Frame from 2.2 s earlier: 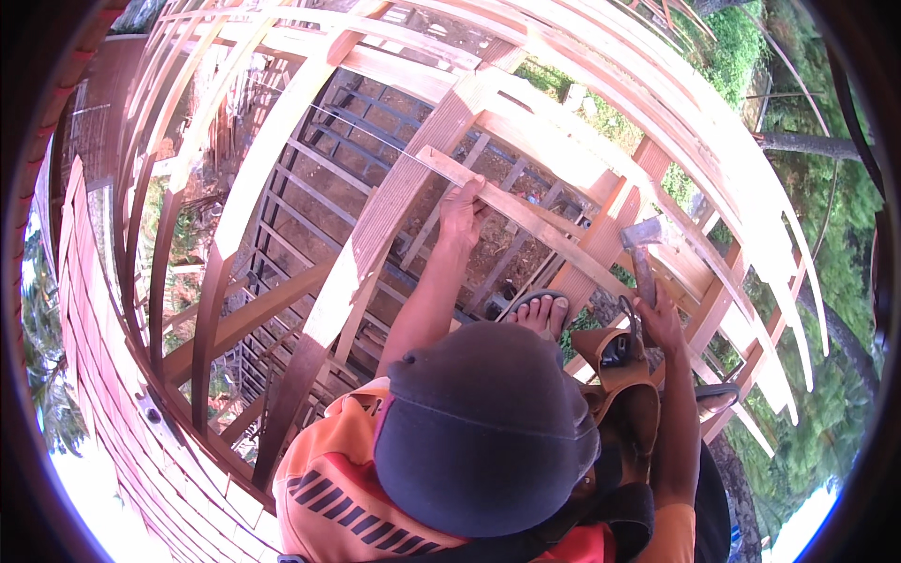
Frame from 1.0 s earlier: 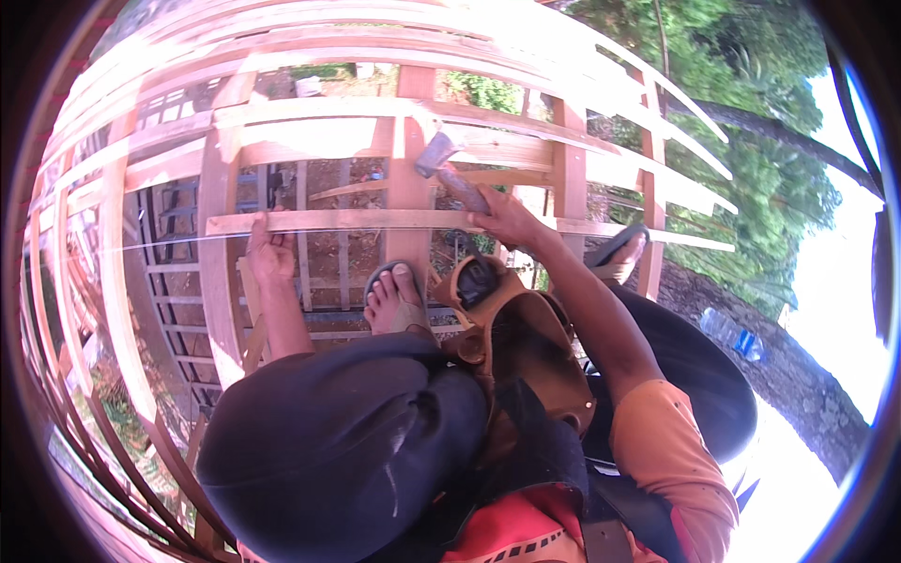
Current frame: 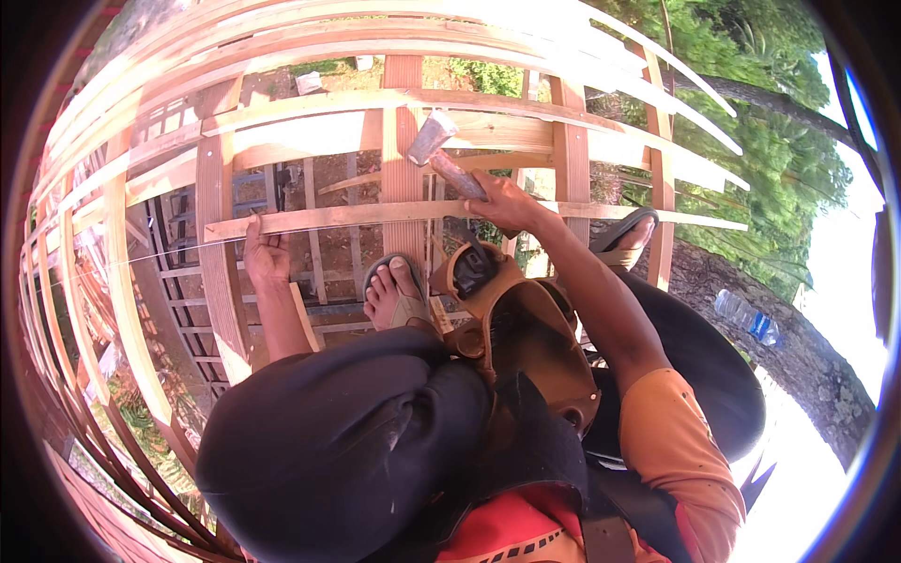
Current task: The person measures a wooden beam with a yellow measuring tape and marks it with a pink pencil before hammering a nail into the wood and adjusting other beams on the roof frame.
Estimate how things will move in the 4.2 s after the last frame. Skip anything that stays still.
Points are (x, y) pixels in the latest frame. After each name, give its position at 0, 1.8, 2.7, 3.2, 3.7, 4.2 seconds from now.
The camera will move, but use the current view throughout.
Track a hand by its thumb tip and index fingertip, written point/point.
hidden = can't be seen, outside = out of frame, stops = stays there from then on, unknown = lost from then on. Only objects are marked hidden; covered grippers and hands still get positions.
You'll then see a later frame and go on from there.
hatchet with wooden handle: (445, 163) (451, 162) (215, 189) (157, 83) (160, 145) (243, 303)
long thin wooden batten: (439, 210) (390, 223) (277, 237) (344, 239) (345, 239) (354, 243)
left hand: (253, 218)/(260, 215) (262, 218)/(269, 215) (267, 214)/(279, 210) (276, 213)/(285, 209) (274, 211)/(288, 211) (322, 205)/(336, 203)
right hand: (468, 205)/(472, 182) (477, 200)/(476, 183) (253, 216)/(250, 190) (169, 191)/(167, 159) (195, 226)/(195, 204) (291, 277)/(249, 285)

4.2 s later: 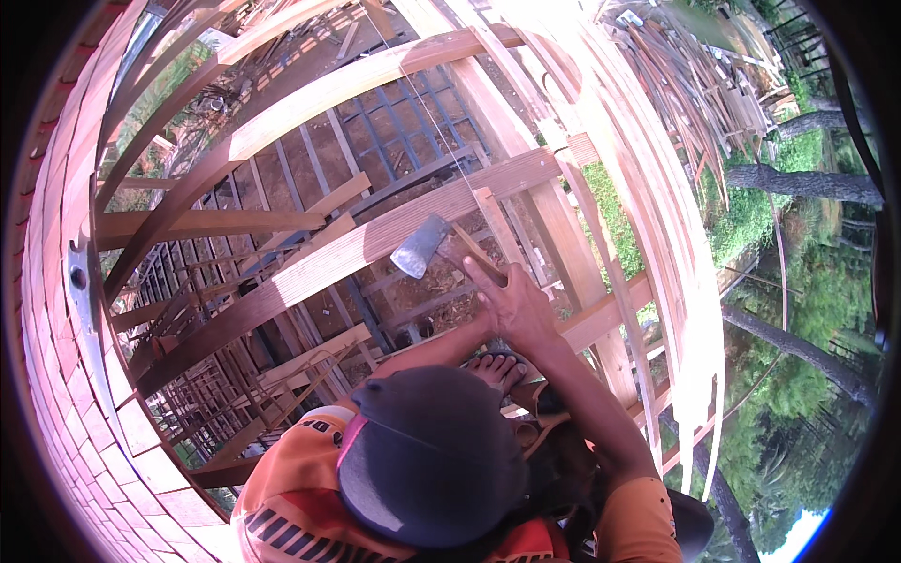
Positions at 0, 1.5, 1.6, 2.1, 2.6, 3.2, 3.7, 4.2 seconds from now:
hatchet with wooden handle: (450, 253) (583, 171) (644, 167) (660, 209) (748, 223) (716, 247) (783, 285) (833, 257)
right hand: (493, 296)/(477, 261) (542, 221)/(549, 220) (571, 214)/(582, 208) (567, 241)/(594, 210) (645, 220)/(671, 179) (605, 223)/(612, 210) (699, 231)/(689, 204) (733, 201)/(719, 182)

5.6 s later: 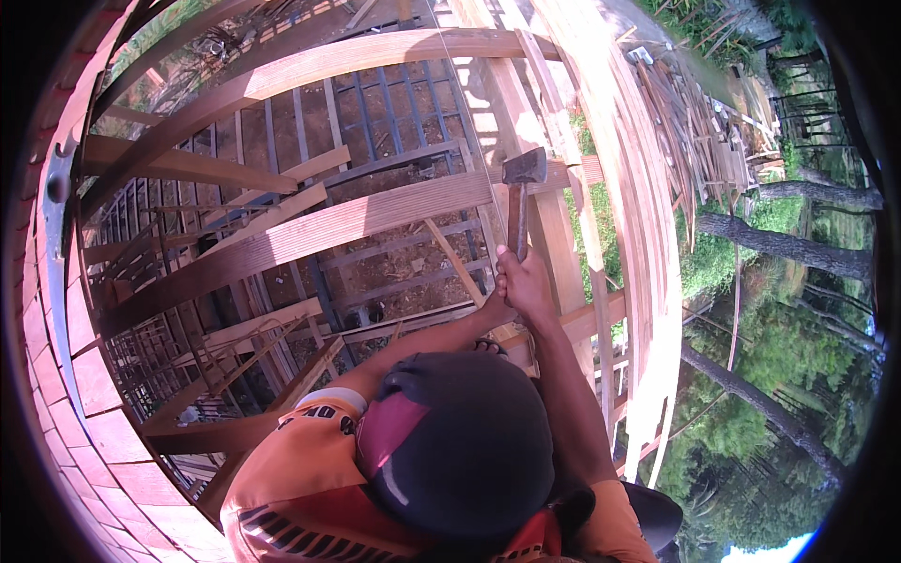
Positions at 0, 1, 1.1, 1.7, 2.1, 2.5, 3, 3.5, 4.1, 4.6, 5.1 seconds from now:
hatchet with wooden handle: (518, 204) (647, 533) (632, 536) (569, 479) (572, 488) (566, 504) (524, 503) (535, 508) (533, 503) stops
left hand: (535, 296)/(528, 290) (526, 389)/(542, 373) (521, 393)/(535, 372) (519, 391)/(541, 364) (579, 407)/(598, 388) (480, 527)/(476, 518) (437, 471)/(436, 465) (448, 484)/(447, 478) (604, 481)/(603, 478) (567, 437)/(567, 435) (555, 441)/(555, 439)
right hand: (499, 249)/(501, 259) (623, 545)/(610, 558) (609, 548)/(595, 559) (550, 492)/(549, 491) (556, 497)/(562, 490) (548, 510)/(547, 501) (509, 509)/(502, 502) (517, 513)/(513, 504) (514, 513)/(510, 505) (510, 509)/(511, 503) (513, 510)/(521, 505)

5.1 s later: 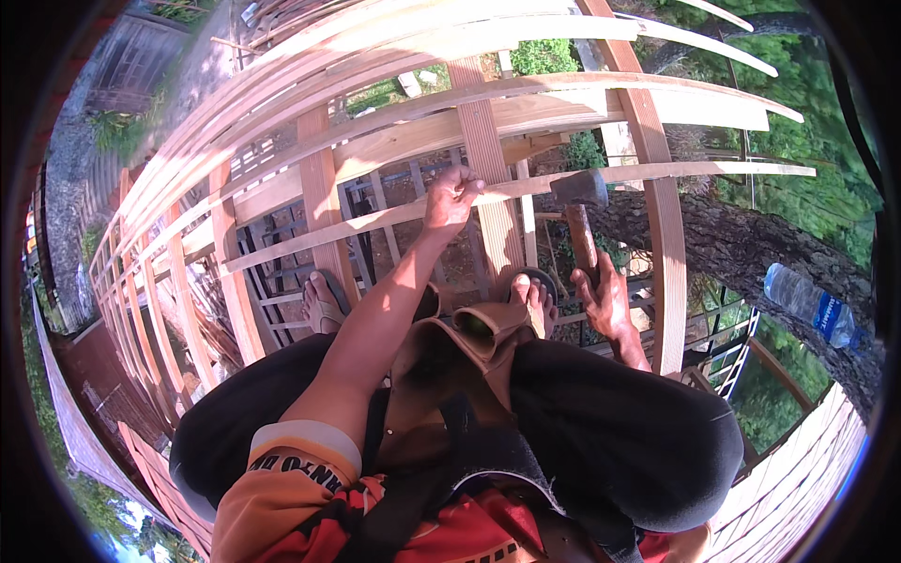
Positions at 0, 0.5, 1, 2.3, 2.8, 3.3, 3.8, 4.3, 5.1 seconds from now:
hatchet with wooden handle: (579, 222) (546, 215) (527, 176) (688, 178) (648, 131) (596, 117) (528, 143) (518, 163) (790, 250)
left hand: (480, 181)/(476, 182) (490, 185)/(485, 183) (492, 191)/(491, 188) (455, 172)/(447, 192) (458, 171)/(450, 188) (457, 178)/(452, 189) (462, 176)/(454, 190) (457, 184)/(451, 186) (455, 185)/(453, 185)
right hand: (578, 270)/(587, 249) (556, 262)/(564, 231) (545, 232)/(554, 183) (578, 211)/(597, 196) (572, 197)/(593, 169) (549, 191)/(574, 175) (547, 211)/(569, 182) (539, 224)/(558, 190) (644, 212)/(699, 159)

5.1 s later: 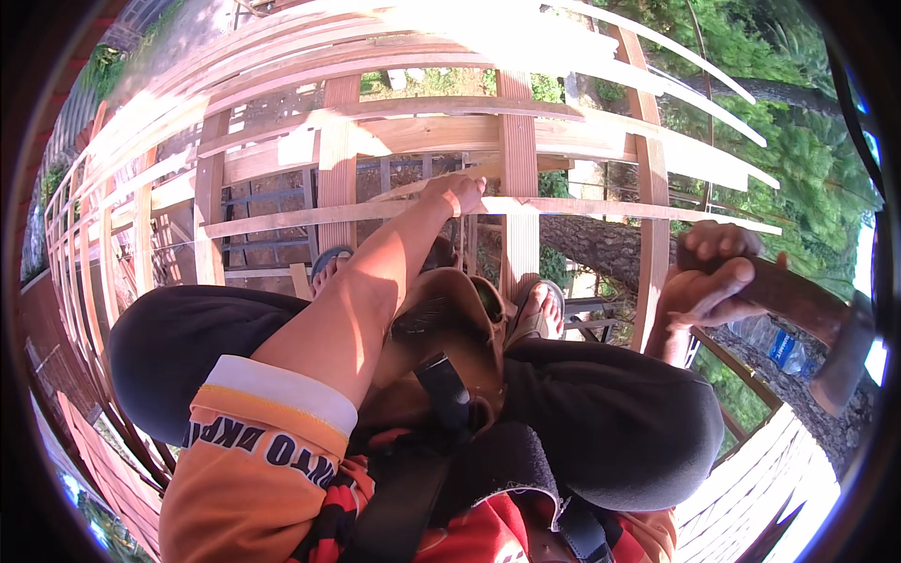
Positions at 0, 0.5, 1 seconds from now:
hatchet with wooden handle: (788, 296) (827, 292) (816, 294)
right hand: (705, 257)/(739, 229) (761, 255)/(791, 227) (739, 249)/(764, 217)

